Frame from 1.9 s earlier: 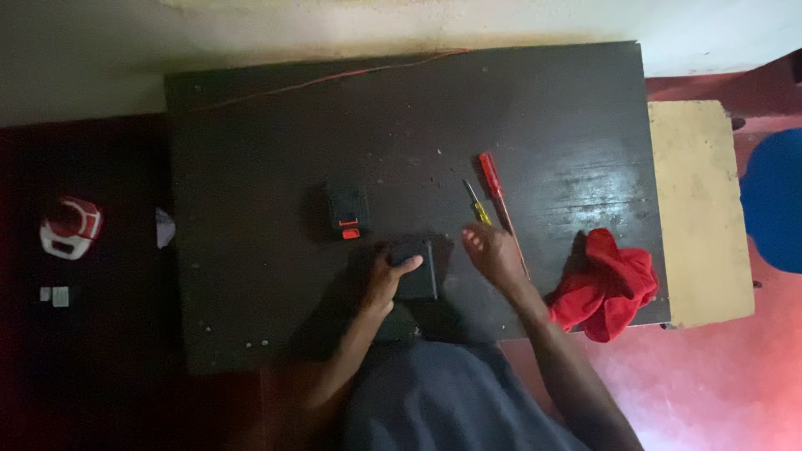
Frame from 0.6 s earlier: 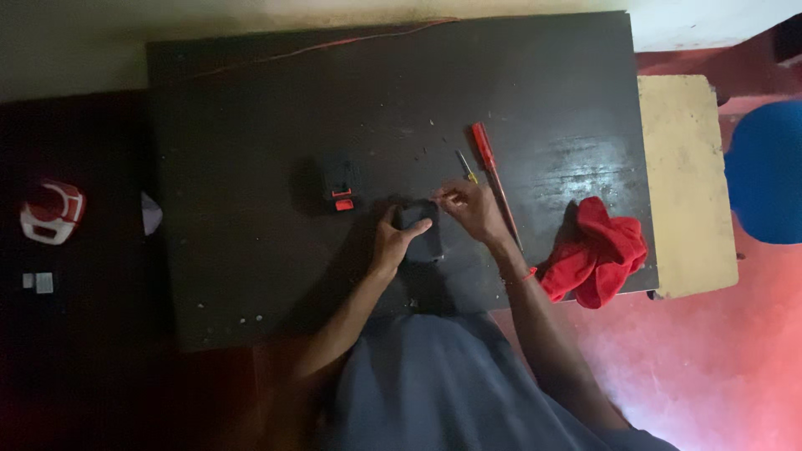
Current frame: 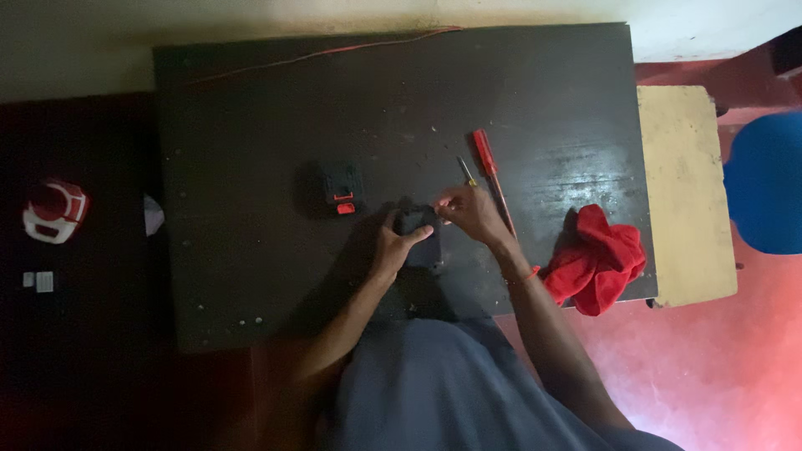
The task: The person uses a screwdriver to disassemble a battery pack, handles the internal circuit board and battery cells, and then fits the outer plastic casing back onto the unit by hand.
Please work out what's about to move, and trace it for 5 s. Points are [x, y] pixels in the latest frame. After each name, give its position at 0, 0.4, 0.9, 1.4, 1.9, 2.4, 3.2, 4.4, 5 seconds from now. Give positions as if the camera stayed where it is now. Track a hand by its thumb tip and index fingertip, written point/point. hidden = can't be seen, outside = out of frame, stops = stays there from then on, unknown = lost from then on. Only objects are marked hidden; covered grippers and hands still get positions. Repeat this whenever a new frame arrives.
right hand: [440, 208]/[437, 205] [439, 210]/[439, 207] [458, 170]/[460, 172] [452, 154]/[447, 144] [442, 161]/[443, 155] [422, 219]/[420, 210] [420, 217]/[421, 211] [422, 214]/[423, 210] [427, 198]/[427, 187]

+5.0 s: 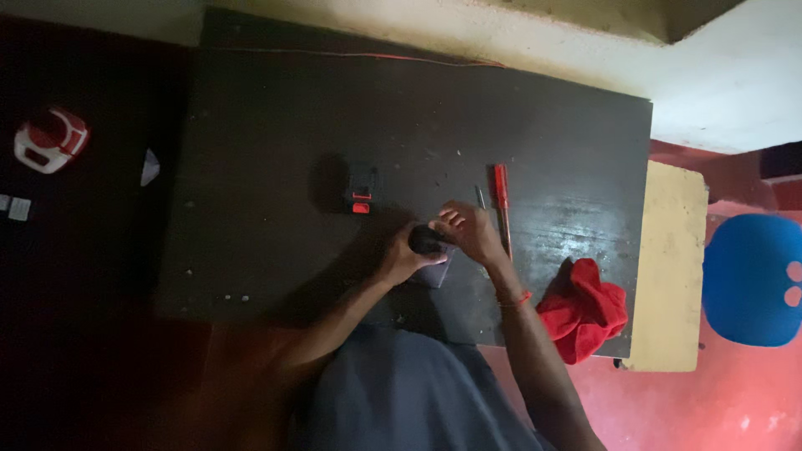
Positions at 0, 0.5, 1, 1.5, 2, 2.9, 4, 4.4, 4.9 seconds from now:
left hand: [444, 261]/[431, 232] [441, 256]/[424, 222] [432, 247]/[422, 225] [429, 238]/[419, 225] [429, 242]/[417, 228] [425, 233]/[412, 222] stops
right hand: [441, 219]/[443, 210] [455, 193]/[456, 188] [448, 196]/[441, 186] [449, 211]/[447, 196] [457, 226]/[462, 222] [446, 289]/[444, 282] [458, 268]/[454, 264] [439, 277]/[445, 269] [460, 249]/[458, 234]

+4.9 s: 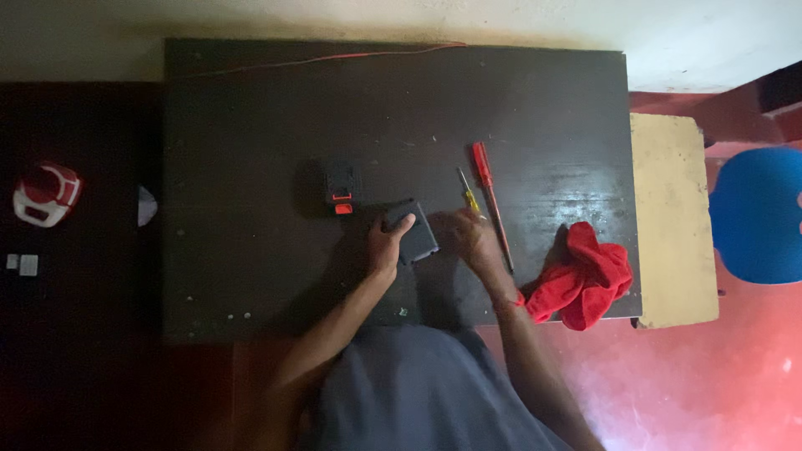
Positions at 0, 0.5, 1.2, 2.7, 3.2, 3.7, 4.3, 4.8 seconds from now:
black battery pack casing: [411, 232] [410, 233] [412, 231] [412, 234] [422, 248] [426, 253] stops
small yellow screwdriver: [469, 195] [469, 195] [469, 195] [469, 195] [462, 196] [466, 256] [453, 256] [447, 254]
tiny dark screw: [447, 228] [453, 234] [412, 265] hidden hidden hidden hidden hidden
left hand: [412, 217]/[398, 210] [411, 217]/[398, 211] [412, 219]/[398, 210] [416, 222]/[404, 207] [435, 246]/[413, 216] [434, 252]/[429, 227] stops
right hand: [451, 229]/[446, 215] [458, 232]/[456, 226] [421, 268]/[417, 264] [455, 254]/[445, 253] [468, 206]/[474, 201] [471, 261]/[476, 249] [455, 266]/[459, 252] [445, 261]/[450, 249]

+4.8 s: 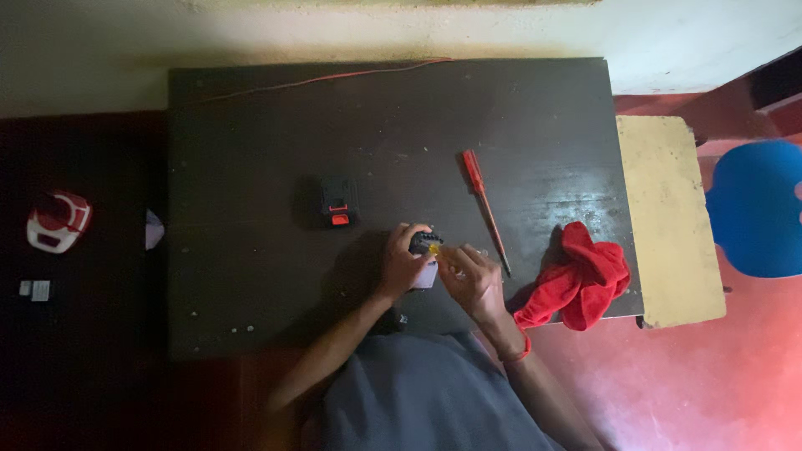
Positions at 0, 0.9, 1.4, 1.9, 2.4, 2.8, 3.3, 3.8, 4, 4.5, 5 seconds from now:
black battery pack casing: [424, 259] [424, 261] [423, 265] [426, 260] [440, 252] [448, 244] [421, 254] [411, 262] stops
small yellow screwdriver: [440, 253] [439, 247] [445, 251] [453, 254] [472, 261] [474, 261] [507, 220] [459, 230] [452, 227] [447, 214] [443, 216]
left hand: [435, 252]/[427, 230] [430, 241]/[430, 232] [433, 237]/[429, 234] [441, 245]/[428, 232] [456, 250]/[438, 226] [463, 240]/[443, 219] [429, 237]/[409, 220] [417, 234]/[405, 228] [413, 234]/[406, 232] [408, 233]/[402, 232] [407, 235]/[410, 229]
right hand: [440, 261]/[444, 249] [441, 248]/[458, 253] [447, 259]/[452, 252] [457, 263]/[470, 261] [477, 272]/[485, 265] [477, 273]/[490, 269] [504, 221]/[512, 220] [460, 219]/[463, 210] [450, 216]/[457, 188] [440, 206]/[444, 187] [454, 176]/[457, 156]

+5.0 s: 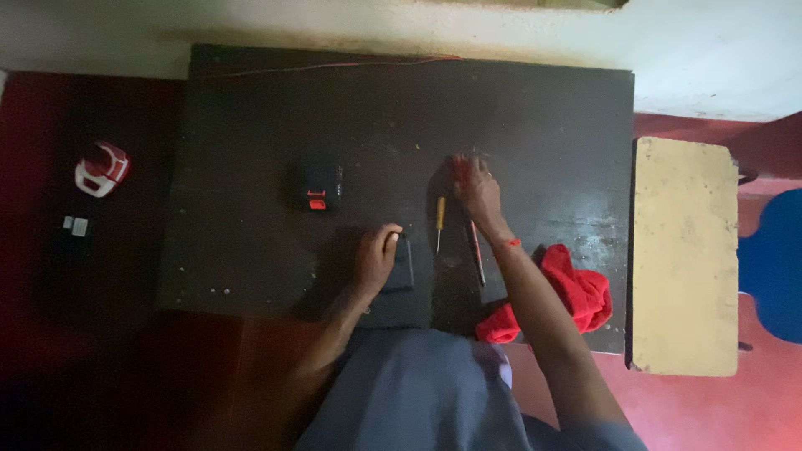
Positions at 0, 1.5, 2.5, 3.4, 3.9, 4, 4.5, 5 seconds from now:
small yellow screwdriver: [440, 222] [440, 222] [432, 214] [409, 224] [412, 228] [417, 228] [414, 247] [409, 243]
left hand: [393, 234]/[399, 228] [411, 233]/[404, 229] [411, 234]/[400, 227] [416, 235]/[400, 230] [415, 236]/[398, 221] [418, 237]/[400, 224] [416, 241]/[399, 231] [415, 245]/[403, 232]
right hand: [458, 181]/[463, 160] [469, 170]/[478, 143] [430, 208]/[438, 192] [409, 234]/[410, 211] [417, 232]/[418, 210] [426, 230]/[432, 212] [422, 252]/[428, 244] [414, 247]/[421, 233]

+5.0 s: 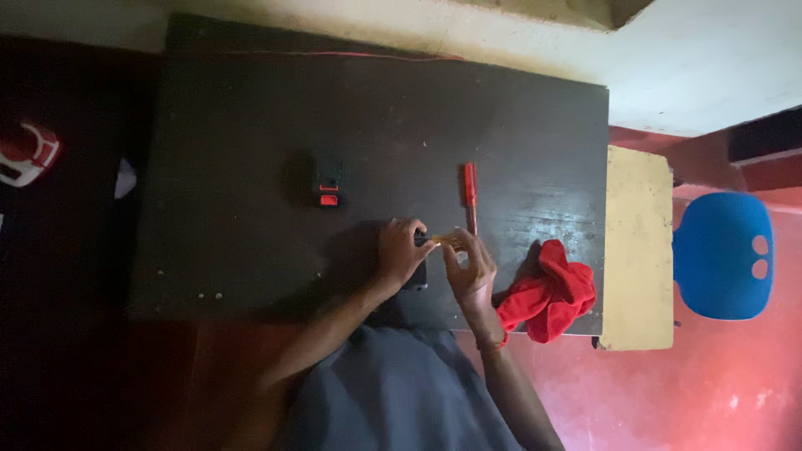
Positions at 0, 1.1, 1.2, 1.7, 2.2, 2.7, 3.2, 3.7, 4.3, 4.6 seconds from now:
right hand: [448, 245]/[458, 231] [451, 242]/[458, 226] [449, 247]/[452, 232] [444, 252]/[439, 236] [435, 240]/[446, 230] [446, 244]/[439, 227] stops

